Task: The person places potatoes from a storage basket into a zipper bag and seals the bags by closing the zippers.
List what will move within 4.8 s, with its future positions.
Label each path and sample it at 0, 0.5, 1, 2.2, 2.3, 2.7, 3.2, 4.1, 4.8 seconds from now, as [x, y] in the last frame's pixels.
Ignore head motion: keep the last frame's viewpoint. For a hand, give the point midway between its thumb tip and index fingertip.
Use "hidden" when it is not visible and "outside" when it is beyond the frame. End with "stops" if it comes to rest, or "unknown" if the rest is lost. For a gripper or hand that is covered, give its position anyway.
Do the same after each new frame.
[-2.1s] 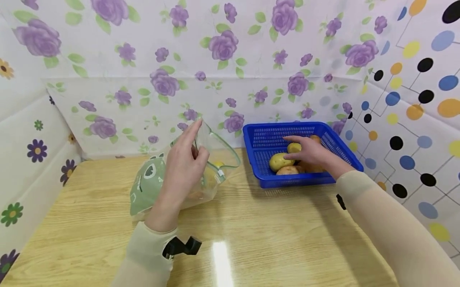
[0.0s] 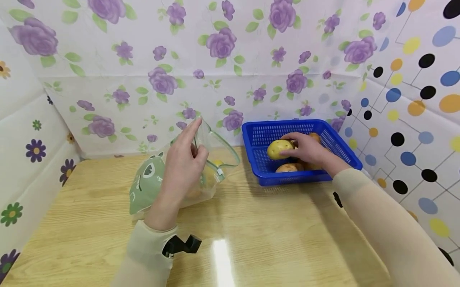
yellow potato with dark specks: [280, 150] [277, 141] [261, 139] [212, 146] hidden hidden hidden hidden hidden
left hand: [199, 135] [199, 133] [198, 133] [198, 127] stops
right hand: [277, 147] [273, 138] [258, 136] [211, 144] [211, 143] [236, 138] [261, 135] [286, 140] [287, 145]

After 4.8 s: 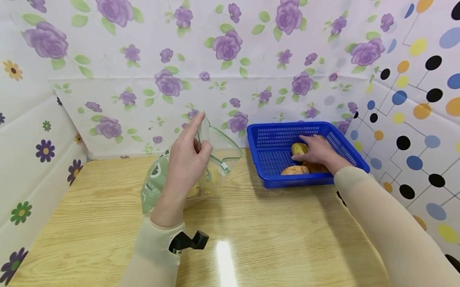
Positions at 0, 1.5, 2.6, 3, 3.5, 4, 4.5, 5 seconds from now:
smooth yellow potato: [300, 151] [300, 151] [296, 140] [285, 136] [269, 134] [249, 135] [229, 142] [220, 146]
right hand: [292, 147] [294, 149] [289, 138] [278, 135] [265, 132] [245, 134] [227, 139] [216, 143]

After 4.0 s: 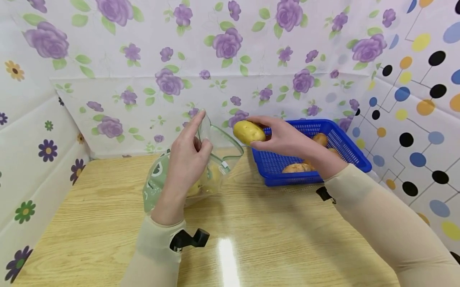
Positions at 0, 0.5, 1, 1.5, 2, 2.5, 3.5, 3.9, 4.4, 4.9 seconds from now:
smooth yellow potato: [249, 133] [230, 140] [221, 145] [217, 149] [217, 165] stops
right hand: [246, 132] [227, 138] [216, 142] [215, 149] [220, 143] [246, 135] [291, 130] [302, 131] [307, 135] unknown

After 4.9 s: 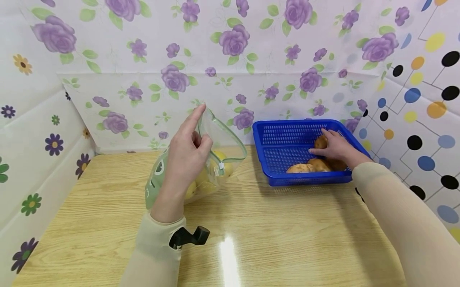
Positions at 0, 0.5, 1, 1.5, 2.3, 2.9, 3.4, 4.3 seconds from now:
round brown potato: [323, 143] [322, 144] [319, 144] [318, 143] [314, 141] [308, 132] [298, 123] [258, 126]

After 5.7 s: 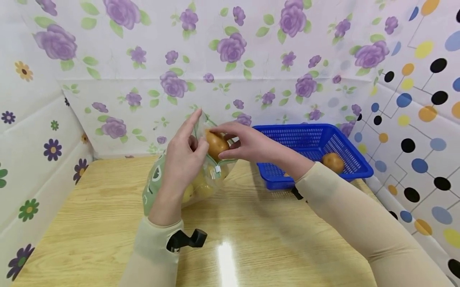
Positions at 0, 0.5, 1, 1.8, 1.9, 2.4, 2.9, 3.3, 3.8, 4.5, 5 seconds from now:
clear zipper bag with green cartoon print: [190, 167] [189, 166] [197, 154] [203, 132] [202, 133] [202, 147] [213, 150] [217, 152] stops
round brown potato: [216, 145] [212, 145] [211, 135] [215, 142] [214, 143] hidden hidden hidden hidden hidden hidden
left hand: [200, 126] [199, 124] [184, 113] [172, 102] [171, 101] [189, 109] [202, 116] [204, 121] [204, 122] stops
right hand: [213, 143] [213, 142] [222, 129] [224, 99] [225, 100] [225, 119] [257, 124] [280, 140] unknown

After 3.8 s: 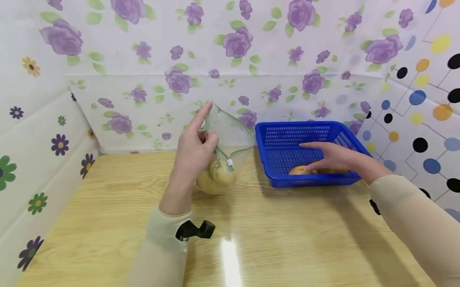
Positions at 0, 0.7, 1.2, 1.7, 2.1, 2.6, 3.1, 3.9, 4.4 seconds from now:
oblong mottled orange potato: [302, 171] [302, 171] [305, 170] [303, 161] [297, 146] [285, 131] [270, 123] [233, 135] [228, 152]

